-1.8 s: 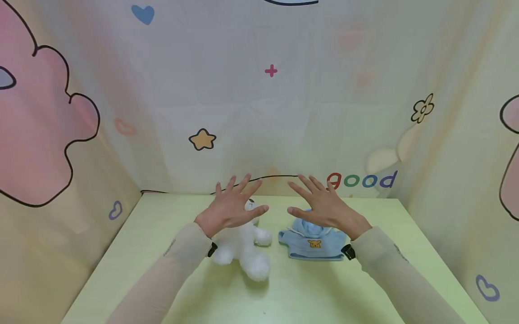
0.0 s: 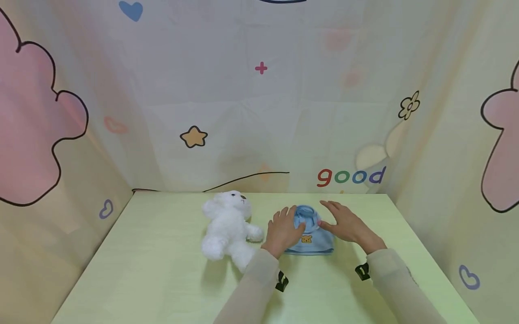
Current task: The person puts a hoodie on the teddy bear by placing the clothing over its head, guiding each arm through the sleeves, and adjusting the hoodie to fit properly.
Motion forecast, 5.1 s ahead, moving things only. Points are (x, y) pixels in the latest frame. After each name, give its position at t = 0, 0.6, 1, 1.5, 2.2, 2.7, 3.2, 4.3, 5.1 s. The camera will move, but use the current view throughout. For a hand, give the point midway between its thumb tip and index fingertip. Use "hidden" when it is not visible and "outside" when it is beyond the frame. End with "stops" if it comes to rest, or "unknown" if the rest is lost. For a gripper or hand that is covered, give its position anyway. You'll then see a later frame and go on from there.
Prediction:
small light blue hoodie: (307, 234) (307, 234) (306, 234) (307, 235) (309, 231) (311, 216) (303, 200) (258, 192) (241, 209)
left hand: (300, 210) (291, 220) (291, 223) (291, 229) (294, 222) (294, 209) (286, 194) (247, 180) (231, 196)
right hand: (318, 209) (317, 219) (318, 224) (317, 226) (322, 220) (326, 207) (318, 194) (278, 189) (261, 206)

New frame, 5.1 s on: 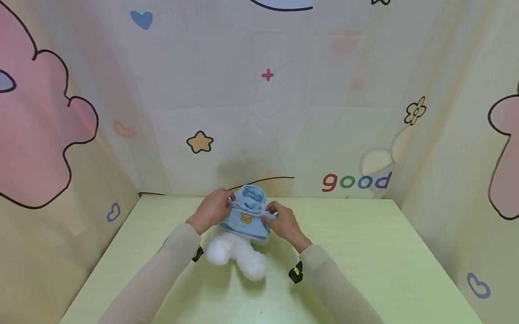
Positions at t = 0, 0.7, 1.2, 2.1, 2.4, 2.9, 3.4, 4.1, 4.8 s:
white teddy bear: (236, 242) (230, 241) (238, 239) (266, 243) (272, 239) stops
small light blue hoodie: (247, 213) (238, 215) (244, 214) (268, 220) (270, 220) (269, 221) (267, 221) (268, 220) (268, 215)
left hand: (237, 200) (223, 206) (229, 209) (252, 210) (263, 227) (264, 232) (259, 231) (257, 230) (257, 215)
right hand: (267, 211) (259, 215) (266, 212) (289, 215) (289, 213) (283, 224) (281, 230) (281, 228) (283, 214)

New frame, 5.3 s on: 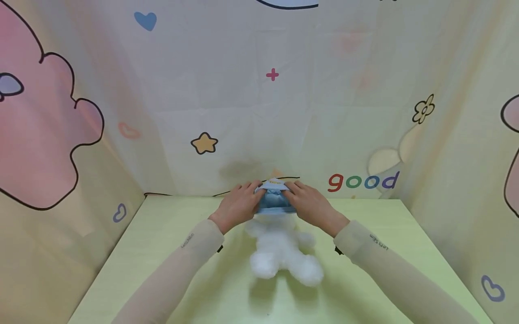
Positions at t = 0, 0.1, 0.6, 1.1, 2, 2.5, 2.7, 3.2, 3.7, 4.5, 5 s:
white teddy bear: (278, 243) (278, 243) (278, 243) (278, 243) (278, 243) (278, 243) (278, 243) (278, 243) (287, 237) (283, 236) (282, 238)
small light blue hoodie: (274, 198) (275, 194) (282, 181) (281, 182) (282, 185) (279, 191) (279, 194) (277, 197) stops
left hand: (265, 195) (265, 193) (275, 182) (273, 180) (276, 187) (273, 193) (271, 197) (276, 201) (274, 209) (270, 210) (269, 214)
right hand: (290, 195) (291, 192) (296, 179) (293, 181) (295, 188) (293, 197) (292, 200) (291, 205) (290, 207) (285, 208) (284, 212)

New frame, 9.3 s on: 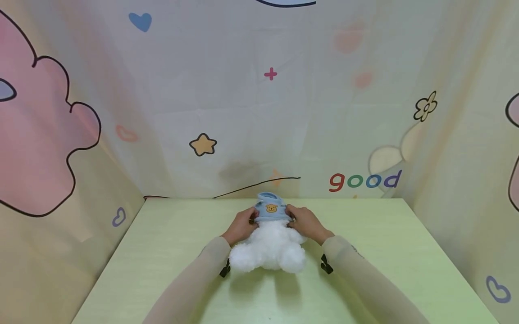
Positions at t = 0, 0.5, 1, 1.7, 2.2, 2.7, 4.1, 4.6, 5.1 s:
small light blue hoodie: (271, 207) (273, 207) (272, 207) (270, 210) (272, 209) (272, 210) (272, 214) (272, 216) (272, 219)
left hand: (262, 217) (262, 217) (263, 217) (259, 222) (264, 215) (258, 221) (267, 223) (265, 225) (266, 227)

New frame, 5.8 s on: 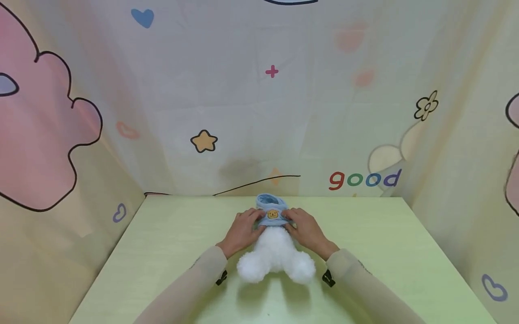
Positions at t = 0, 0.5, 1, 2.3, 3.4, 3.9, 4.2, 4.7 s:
small light blue hoodie: (272, 212) (270, 212) (270, 215) (271, 215) (274, 225) (272, 218) (273, 223) (274, 223)
left hand: (268, 217) (266, 216) (267, 221) (266, 224) (266, 236) unknown
right hand: (283, 217) (281, 216) (278, 219) (285, 223) (286, 237) (285, 229) stops

